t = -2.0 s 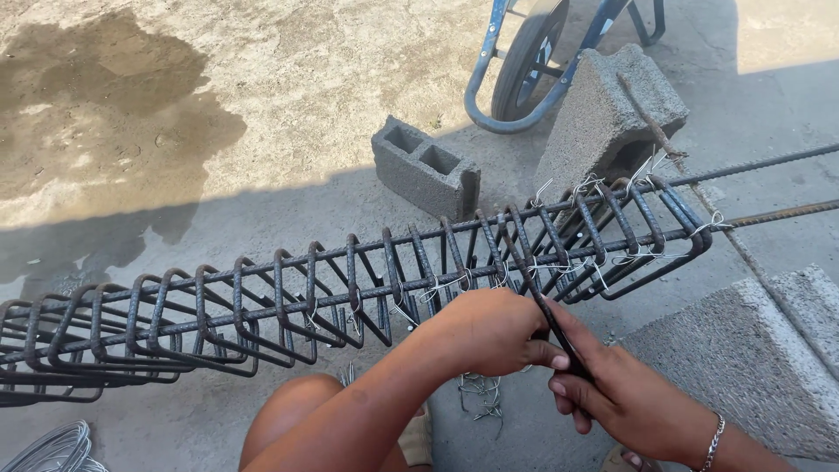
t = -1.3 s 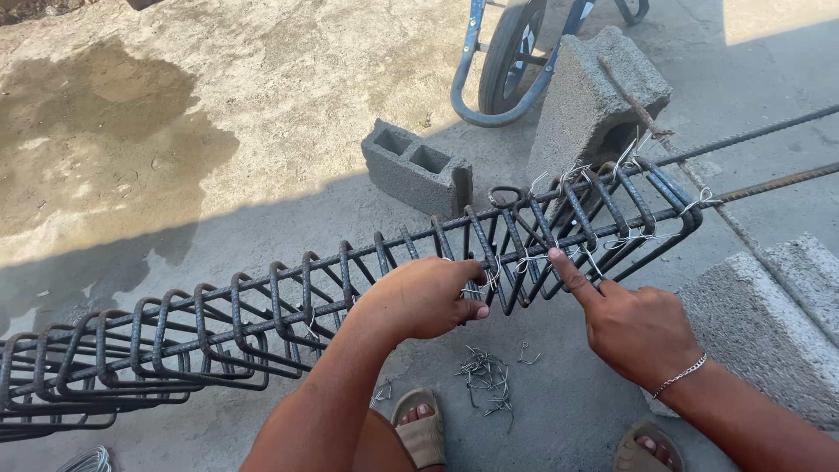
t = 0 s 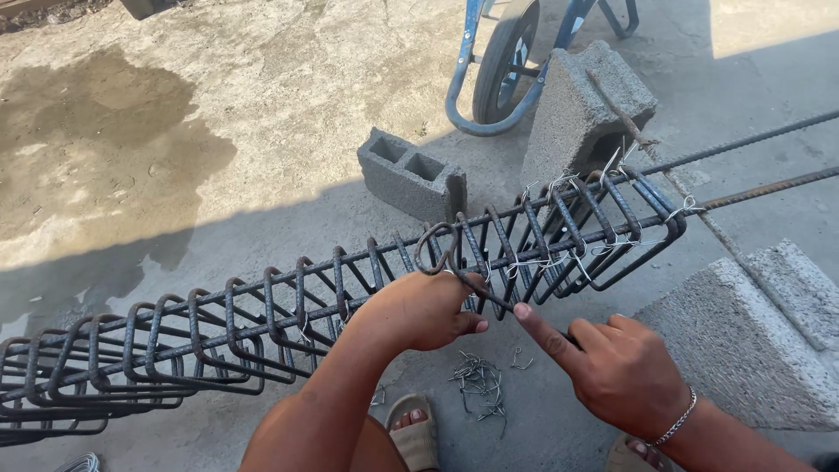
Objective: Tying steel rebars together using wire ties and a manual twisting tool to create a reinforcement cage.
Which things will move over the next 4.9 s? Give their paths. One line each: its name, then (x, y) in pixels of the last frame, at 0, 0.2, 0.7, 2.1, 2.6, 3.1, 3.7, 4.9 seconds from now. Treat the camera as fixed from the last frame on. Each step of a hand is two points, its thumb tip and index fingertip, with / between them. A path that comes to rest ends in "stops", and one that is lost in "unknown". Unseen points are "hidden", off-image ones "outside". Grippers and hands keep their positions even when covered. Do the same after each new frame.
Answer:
steel twisting hook with loop handle: (477, 288) (530, 247) (553, 322) hidden hidden (608, 293) (607, 402) (578, 377)
left hand: (483, 331)/(475, 304) (484, 331)/(477, 305) (476, 331)/(471, 309) (448, 305)/(444, 296) (261, 343)/(284, 319) (262, 383)/(277, 360) (285, 435)/(304, 427) (377, 412)/(381, 399)
right hand: (576, 330)/(534, 290) (599, 307)/(562, 258) (614, 426)/(598, 346) unknown

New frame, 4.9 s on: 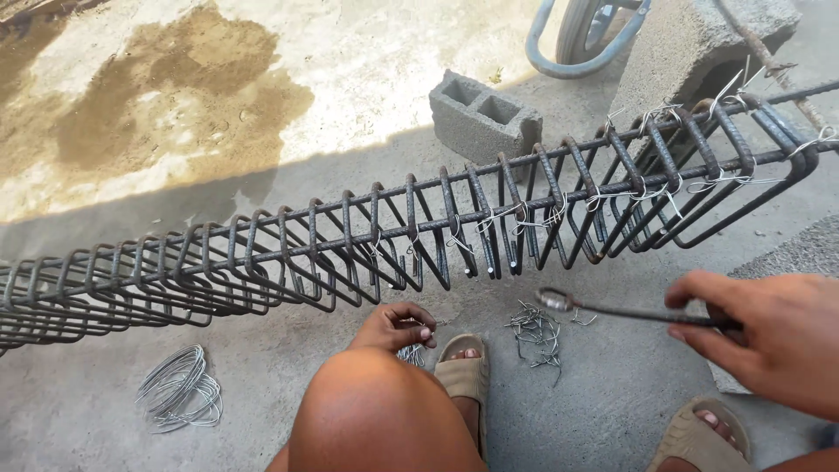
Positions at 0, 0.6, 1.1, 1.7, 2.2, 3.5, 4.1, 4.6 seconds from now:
steel twisting hook with loop handle: (636, 315) (694, 138) (718, 142) (743, 164) (734, 230) (768, 196) (733, 198) (780, 178)
short silver wire tie: (433, 324) (647, 213) (700, 159) (699, 160) hidden (686, 194) (699, 232) (699, 227)
left hand: (424, 335)/(429, 324) (640, 205)/(638, 191) (682, 154)/(707, 180) (685, 146)/(716, 153) (691, 178)/(698, 200) (649, 195)/(651, 216) (676, 219)/(678, 245) (668, 227)/(665, 257)
right hand: (685, 335)/(683, 316) (668, 219)/(641, 180) (728, 187)/(728, 158) (722, 189)/(706, 168) (725, 236)/(695, 236) (710, 202)/(666, 181) (680, 203)/(646, 223) (722, 212)/(678, 208)

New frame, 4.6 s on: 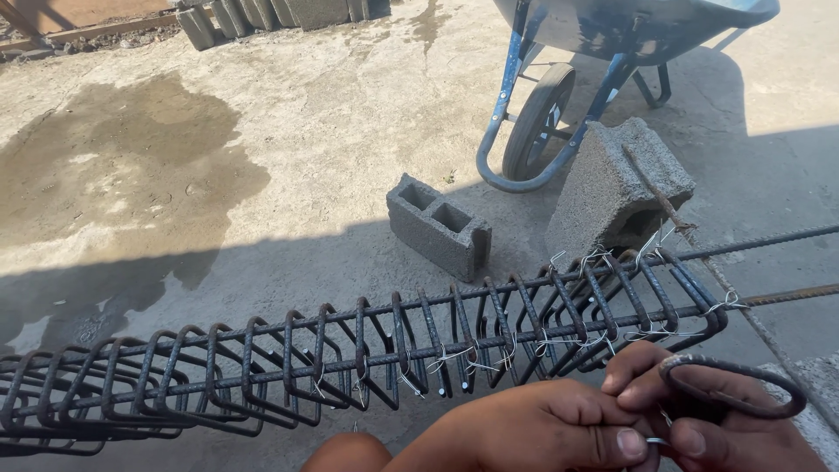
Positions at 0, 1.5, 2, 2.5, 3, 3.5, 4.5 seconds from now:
steel twisting hook with loop handle: (721, 400) (618, 390) (603, 430) (624, 421) (693, 377) (694, 365) (741, 346)
short silver wire tie: (655, 442) (563, 386) (569, 423) (585, 408) (605, 390) (614, 358) (657, 360)
left hand: (628, 441)/outside (545, 393)/(539, 406) (564, 421)/(570, 432) (534, 468)/(580, 455) (546, 402)/(555, 406) (587, 392)/(597, 400) (649, 417)/(648, 452)
right hand: (675, 426)/(633, 407) (578, 390)/(574, 416) (590, 447)/(585, 438) (595, 442)/(593, 435) (664, 338)/(625, 352) (661, 337)/(632, 329) (691, 316)/(676, 305)

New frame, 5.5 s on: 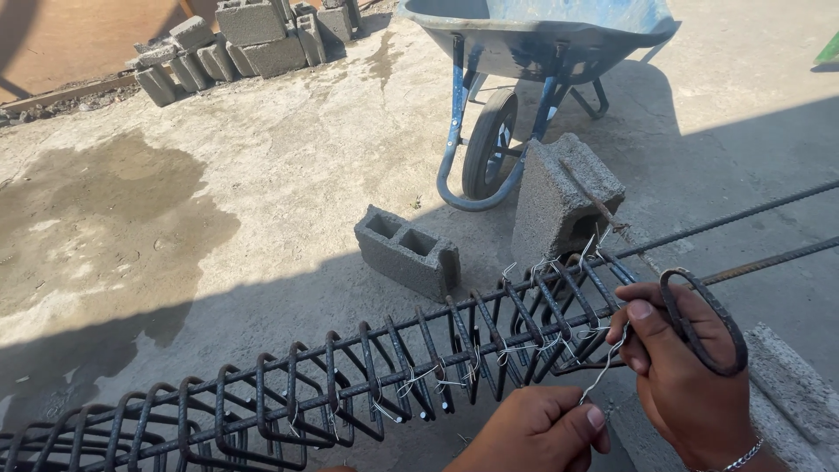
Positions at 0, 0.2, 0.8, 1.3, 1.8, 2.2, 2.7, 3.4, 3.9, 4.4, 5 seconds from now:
steel twisting hook with loop handle: (688, 334) (703, 330) (674, 335) (647, 349) (635, 364) (630, 366) (672, 338) (619, 363) (620, 367) (626, 377) (623, 391)
short silver wire tie: (606, 364) (621, 363) (606, 364) (593, 363) (586, 368) (585, 365) (597, 364) (601, 323) (608, 318) (618, 345) (564, 350)
left hand: (598, 408)/(599, 447) (615, 415)/(615, 453) (603, 410)/(592, 449) (581, 384)/(602, 412) (576, 382)/(582, 415) (574, 373)/(583, 408) (569, 395)/(586, 409) (553, 373)/(568, 383) (563, 373)/(564, 402) (562, 389)/(589, 387) (560, 388)/(577, 408)
right hand: (639, 310)/(622, 294) (648, 304)/(635, 291) (623, 307)/(607, 297) (604, 328)/(589, 316) (591, 339)/(586, 317) (593, 344)/(588, 316) (631, 310)/(609, 298) (571, 355)/(552, 302) (576, 355)/(559, 299) (580, 375)/(555, 331) (578, 367)/(566, 344)

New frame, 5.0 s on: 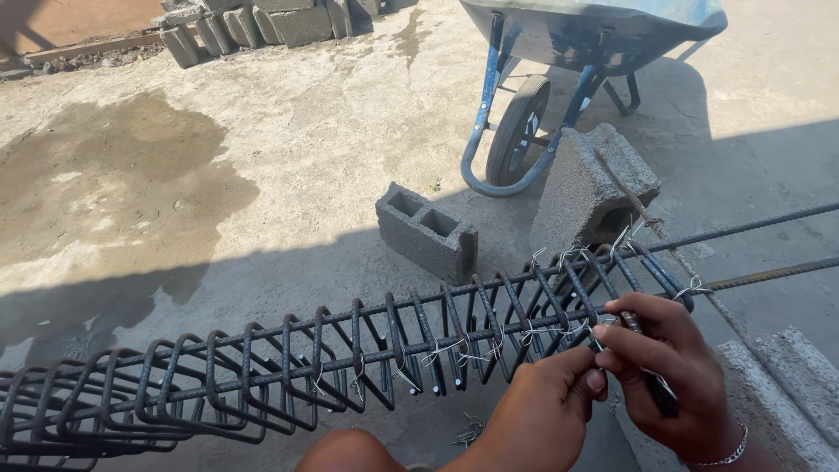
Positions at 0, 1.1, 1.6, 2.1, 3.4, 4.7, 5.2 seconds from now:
steel twisting hook with loop handle: (655, 383) (632, 367) (670, 354) (669, 349) (635, 273) (611, 263) (585, 310)
short silver wire tie: (596, 340) (504, 322) hidden hidden (513, 290) (505, 279) hidden
left hand: (589, 376)/(606, 397) (504, 309)/(508, 306) (495, 273)/(500, 279) (496, 280)/(499, 287) (497, 293)/(507, 293) (496, 281)/(501, 281) (486, 263)/(493, 262)
right hand: (609, 357)/(600, 333) (589, 343)/(576, 311) (643, 317)/(616, 295) (627, 340)/(613, 310) (710, 248)/(693, 240) (686, 240)/(672, 241) (635, 337)/(624, 342)

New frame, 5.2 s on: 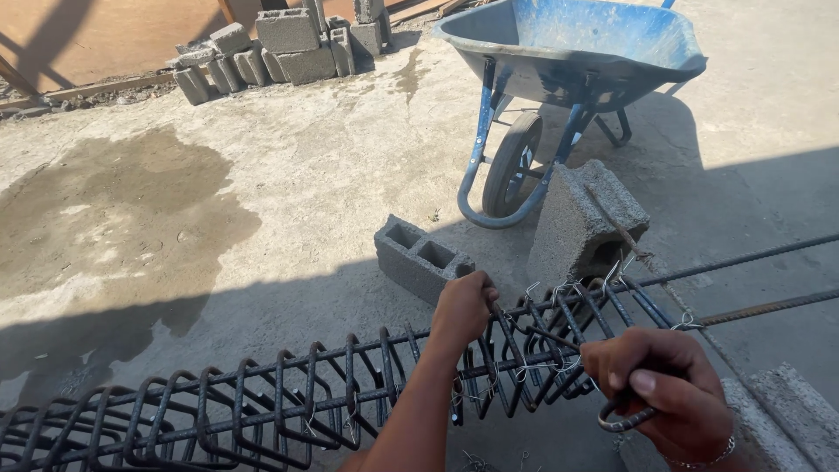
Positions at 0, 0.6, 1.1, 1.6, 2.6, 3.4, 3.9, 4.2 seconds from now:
steel twisting hook with loop handle: (583, 357) (492, 366) (454, 387) (572, 370) outside outside outside outside
left hand: (485, 299)/(492, 298) (507, 303)/(514, 303) (494, 293)/(502, 266) (453, 346)/(453, 325) (439, 450)/(437, 399) outside outside outside
right hand: (636, 386)/(625, 391) (430, 439)/(433, 452) (416, 442)/(438, 419) (562, 383)/(557, 344) outside outside outside outside

